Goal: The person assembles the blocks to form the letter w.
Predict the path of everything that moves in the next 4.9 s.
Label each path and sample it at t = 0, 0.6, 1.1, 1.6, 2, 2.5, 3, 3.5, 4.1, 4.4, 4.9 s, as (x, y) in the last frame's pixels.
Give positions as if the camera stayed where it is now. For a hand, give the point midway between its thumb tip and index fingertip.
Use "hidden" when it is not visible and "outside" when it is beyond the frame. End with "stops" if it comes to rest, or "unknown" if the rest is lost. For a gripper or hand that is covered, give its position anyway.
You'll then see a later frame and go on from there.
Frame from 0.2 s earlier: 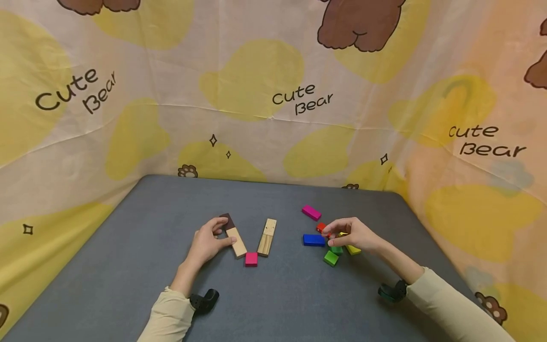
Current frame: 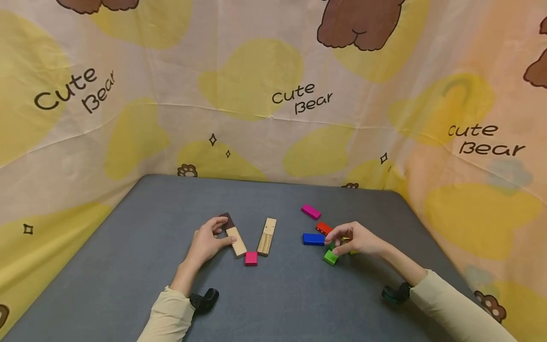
light green square block: (330, 257) (330, 258) (329, 254) (321, 243) (297, 218) (286, 214) (280, 216) stops
right hand: (327, 247) (328, 255) (329, 252) (320, 242) (296, 220) (285, 214) (280, 215) stops

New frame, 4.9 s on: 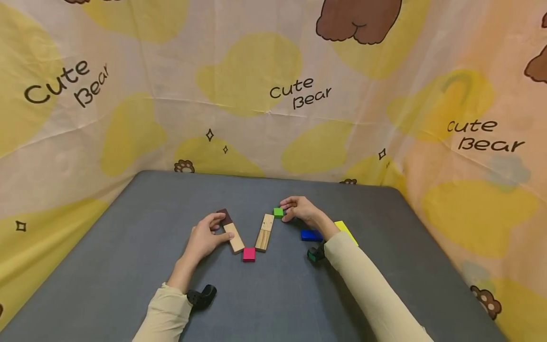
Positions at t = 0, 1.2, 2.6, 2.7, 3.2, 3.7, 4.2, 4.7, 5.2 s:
magenta rectangular block: (309, 208) (309, 208) (309, 208) (309, 208) (310, 208) (308, 209) (310, 211) (305, 214) (296, 222)
right hand: (278, 214) (304, 199) (313, 209) (313, 209) (311, 208) (307, 208) (308, 210) (302, 213) (294, 221)

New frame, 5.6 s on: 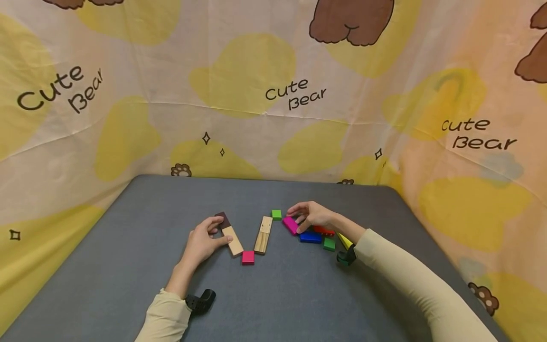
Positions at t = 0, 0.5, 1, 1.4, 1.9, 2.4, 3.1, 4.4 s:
right hand: (289, 223) (287, 221) (288, 221) (290, 217) (307, 222) (314, 231) stops

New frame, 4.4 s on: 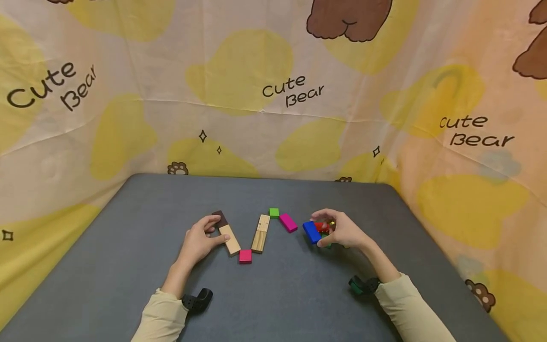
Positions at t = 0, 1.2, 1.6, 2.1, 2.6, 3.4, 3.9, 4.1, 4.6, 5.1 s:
blue rectangular block: (312, 233) (302, 239) stops
right hand: (310, 232) (301, 237) (302, 236) (302, 236) (301, 236) (300, 236) (307, 232) (319, 232) (328, 233) (325, 236)

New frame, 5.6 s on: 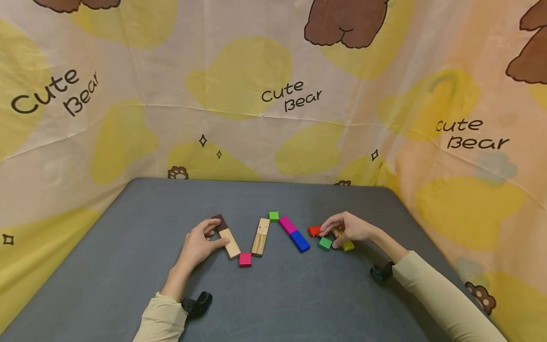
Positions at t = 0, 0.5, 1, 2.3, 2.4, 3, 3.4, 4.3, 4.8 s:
dark green square block: (325, 243) (325, 243) (326, 243) (325, 243) (322, 244) (316, 252) stops
right hand: (324, 240) (324, 240) (325, 240) (325, 241) (322, 243) (316, 251) stops

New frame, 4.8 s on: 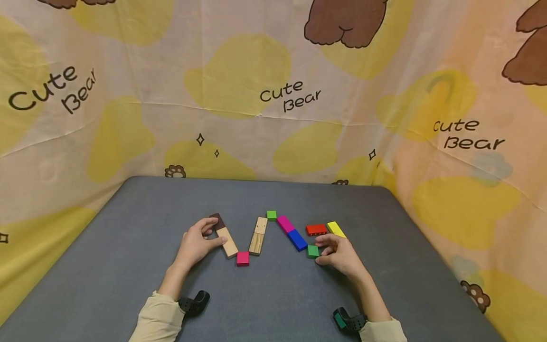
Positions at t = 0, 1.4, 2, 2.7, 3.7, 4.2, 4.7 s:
long yellow block: (336, 230) (336, 230) (336, 230) (331, 239) (333, 242) (331, 247) (324, 250)
right hand: (313, 252) (343, 227) (337, 233) (337, 231) (339, 233) (337, 237) (332, 241)

